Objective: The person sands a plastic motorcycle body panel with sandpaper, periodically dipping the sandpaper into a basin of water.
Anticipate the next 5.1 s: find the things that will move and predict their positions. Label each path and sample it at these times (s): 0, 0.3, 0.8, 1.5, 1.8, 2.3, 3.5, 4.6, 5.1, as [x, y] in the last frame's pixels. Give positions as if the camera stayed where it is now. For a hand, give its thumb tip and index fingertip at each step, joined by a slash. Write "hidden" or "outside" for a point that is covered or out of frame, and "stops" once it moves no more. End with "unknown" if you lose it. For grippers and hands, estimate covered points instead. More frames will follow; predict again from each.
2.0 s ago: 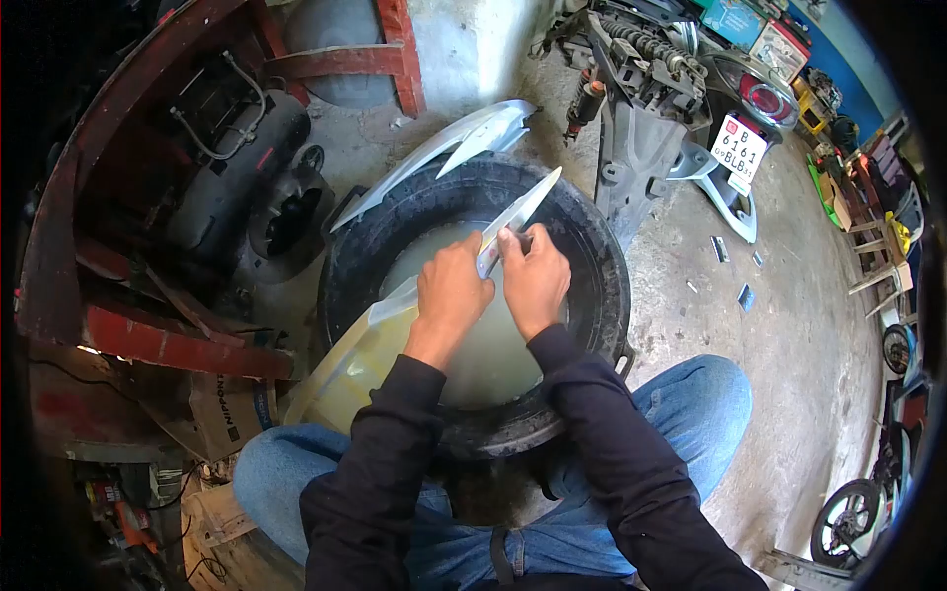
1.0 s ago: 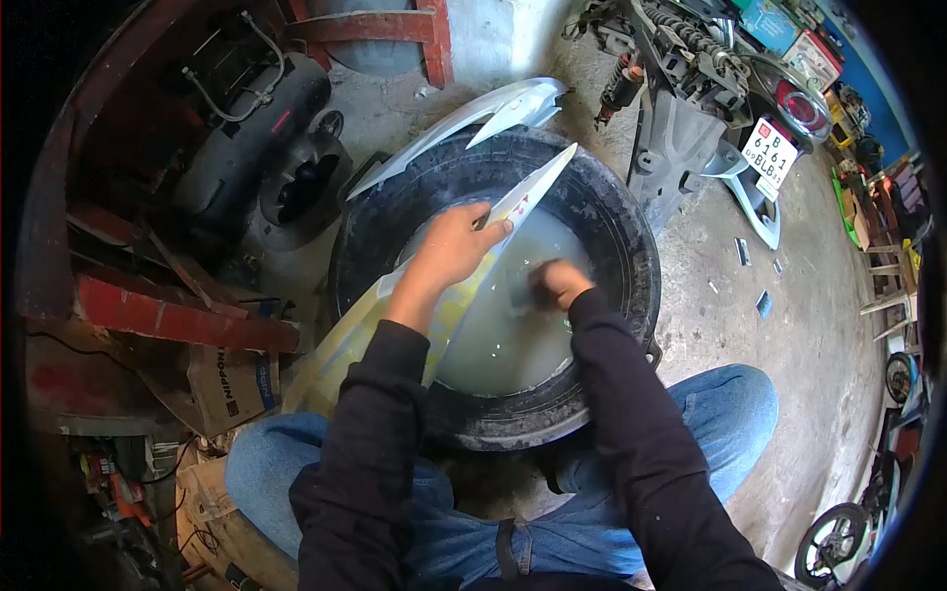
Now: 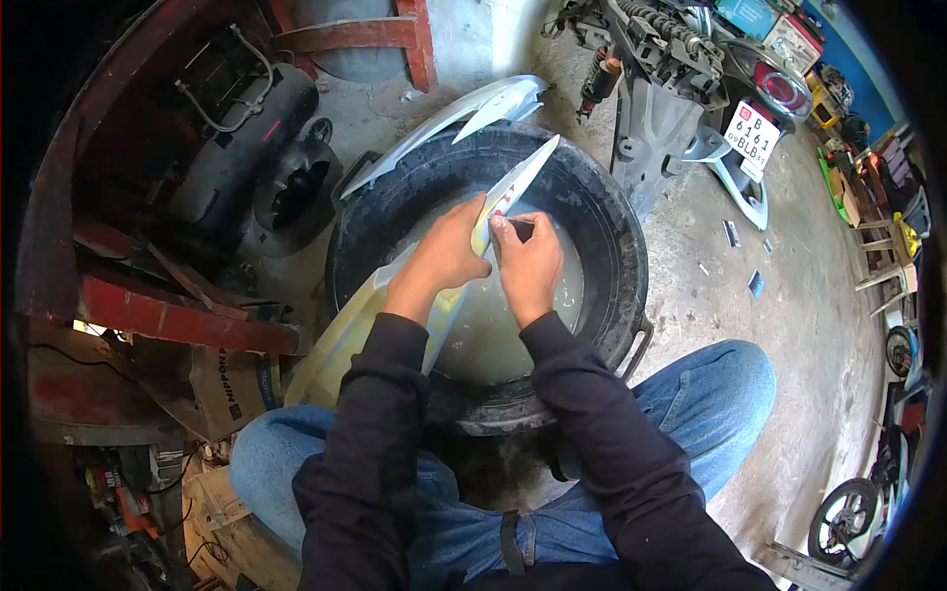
small dark gray piece of sandpaper: [518, 232] [513, 238] [516, 229] [519, 219] [516, 228] [513, 241] [538, 230] [468, 190] [528, 201]
left hand: [485, 262]/[478, 191] [490, 254]/[478, 194] [489, 249]/[478, 193] [484, 251]/[478, 194] [484, 254]/[478, 199] [487, 252]/[478, 193] [501, 237]/[479, 191] [493, 222]/[478, 217] [483, 205]/[476, 204]
right hand: [498, 216]/[514, 225] [495, 217]/[510, 230] [497, 209]/[513, 223] [499, 204]/[515, 217] [495, 211]/[511, 226] [492, 224]/[507, 237] [539, 204]/[548, 215] [478, 165]/[452, 160] [515, 178]/[529, 181]

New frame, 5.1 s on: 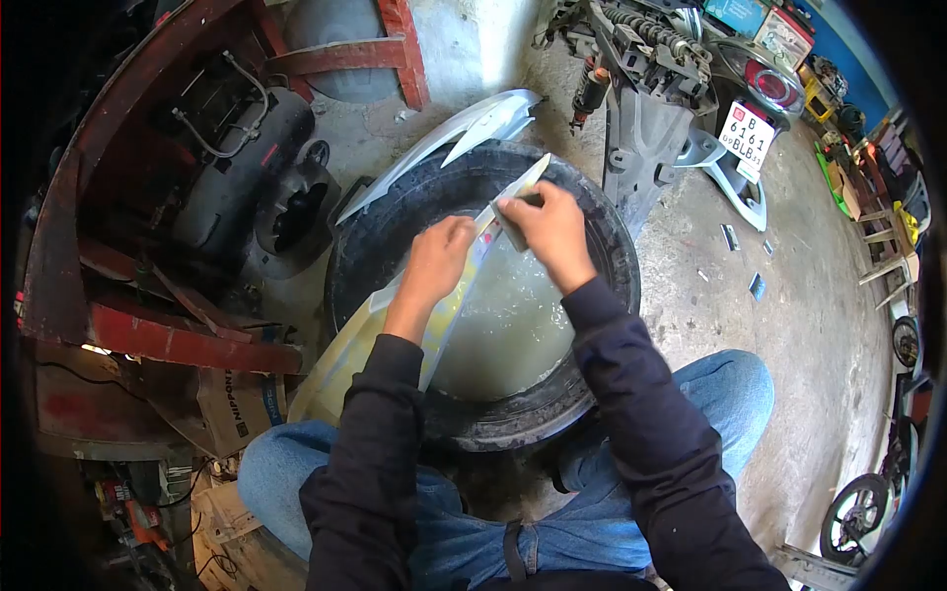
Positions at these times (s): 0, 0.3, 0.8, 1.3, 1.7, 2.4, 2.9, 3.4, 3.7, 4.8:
small dark gray piece of sandpaper: [515, 222] [513, 246] [516, 228] [514, 244] [519, 234] [507, 251] [500, 264] [532, 211] stops
right hand: [501, 200]/[516, 201] [490, 230]/[507, 239] [495, 210]/[509, 223] [491, 227]/[507, 238] [491, 226]/[511, 233] [485, 238]/[506, 244] [474, 248]/[499, 250] [508, 198]/[525, 211] stops

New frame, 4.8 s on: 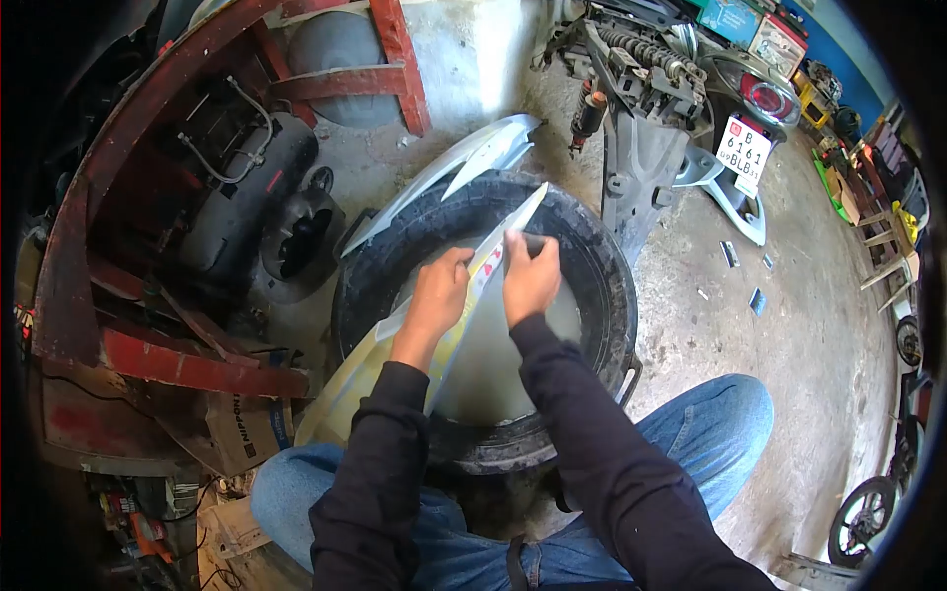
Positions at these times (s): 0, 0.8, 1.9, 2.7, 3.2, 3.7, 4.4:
white and yellow plastic motorcycle body panel: [377, 353] [369, 356] [382, 370] [376, 385] stops
small dark gray piece of sandpaper: [530, 247] [524, 247] [540, 254] [533, 254] [544, 255] stops
left hand: [456, 266]/[466, 253] [487, 291]/[472, 248] [487, 285]/[488, 260] [471, 300]/[476, 269] [463, 304]/[473, 271] [469, 310]/[477, 278] [472, 307]/[480, 278]
right hand: [507, 229]/[524, 242] [513, 221]/[521, 234] [519, 236]/[540, 249] [514, 226]/[533, 240] [524, 232]/[544, 245] [517, 242]/[542, 255] [525, 236]/[540, 246]

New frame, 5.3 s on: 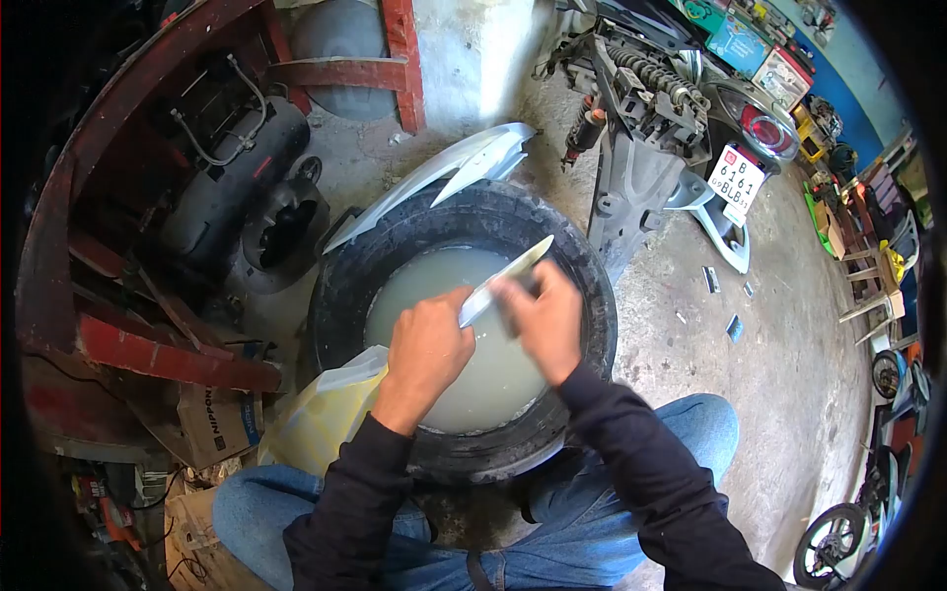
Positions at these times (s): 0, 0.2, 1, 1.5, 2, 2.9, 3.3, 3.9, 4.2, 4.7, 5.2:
white and yellow plastic motorcycle body panel: [358, 392] [360, 391] [359, 390] [359, 389] [345, 390] [333, 396] [340, 395] [340, 387] [339, 390] [298, 405] [317, 395]
small dark gray piece of sandpaper: [516, 295] [510, 306] [534, 283] [538, 276] [526, 284] [512, 275] [502, 285] [475, 299] [496, 282] [471, 286] [491, 269]
left hand: [460, 319]/[468, 293] [464, 320]/[471, 295] [462, 319]/[475, 288] [461, 320]/[472, 300] [438, 314]/[447, 281] [435, 317]/[448, 295] [443, 319]/[454, 294] [439, 311]/[449, 284] [439, 312]/[448, 284] [419, 324]/[427, 280] [428, 319]/[439, 281]
right hand: [501, 271]/[520, 281] [495, 281]/[514, 290] [511, 267]/[528, 277] [517, 260]/[528, 269] [516, 260]/[522, 269] [510, 293]/[499, 267] [487, 318]/[477, 280] [474, 330]/[461, 291] [487, 307]/[477, 272] [475, 322]/[454, 289] [478, 304]/[462, 270]

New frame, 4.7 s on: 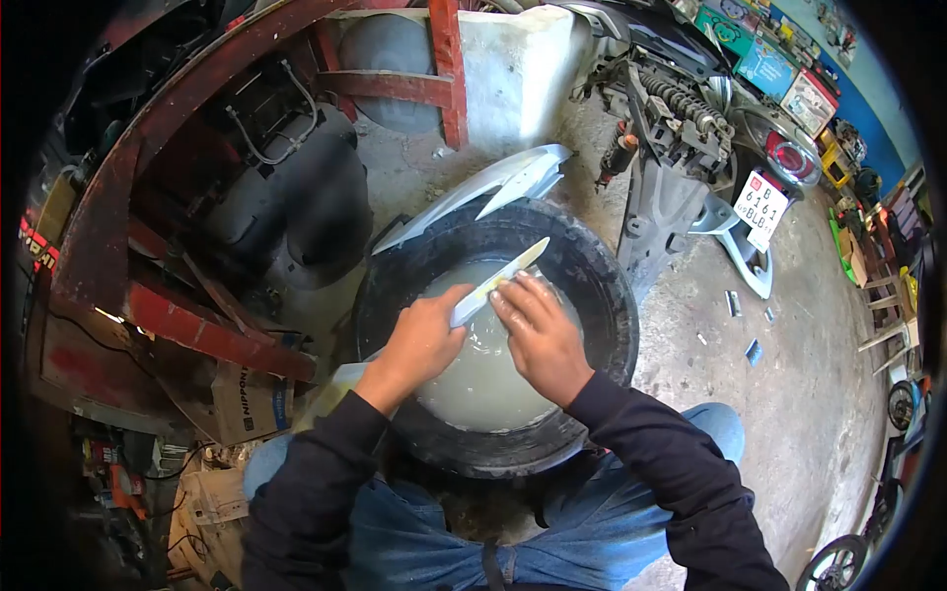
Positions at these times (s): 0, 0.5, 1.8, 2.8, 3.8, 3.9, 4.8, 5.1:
white and yellow plastic motorcycle body panel: [342, 387] [359, 381] [376, 379] stops
small dark gray piece of sandpaper: [511, 291] [529, 277] [518, 301] [535, 287] [524, 295] [521, 294] [517, 297] [542, 278]
left hand: [461, 323]/[470, 284] [469, 319]/[481, 286] [479, 320]/[490, 289] stops
right hand: [512, 323]/[496, 292] [515, 308]/[504, 276] [512, 329]/[501, 301] [526, 312]/[515, 284] [516, 319]/[502, 291] [514, 321]/[501, 291] [513, 323]/[497, 294] [532, 305]/[520, 275]

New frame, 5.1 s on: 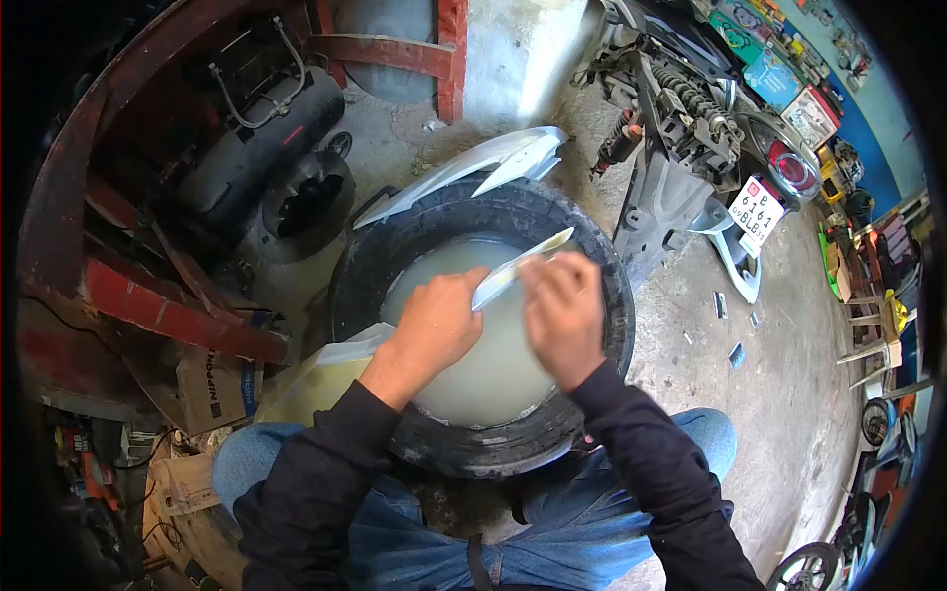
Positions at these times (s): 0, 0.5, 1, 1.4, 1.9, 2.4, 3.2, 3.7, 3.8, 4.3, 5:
small dark gray piece of sandpaper: [546, 267] [550, 263] [550, 263] [558, 260] [535, 277] [532, 284] [560, 269] [510, 274] [526, 264] [520, 273] [521, 273]
right hand: [532, 297]/[522, 262] [537, 293]/[529, 260] [531, 293]/[522, 261] [581, 243]/[555, 228] [540, 276]/[536, 250] [533, 284]/[532, 254] [554, 265]/[549, 249] [506, 301]/[493, 271] [515, 296]/[506, 260] [506, 305]/[499, 270] [509, 301]/[503, 271]

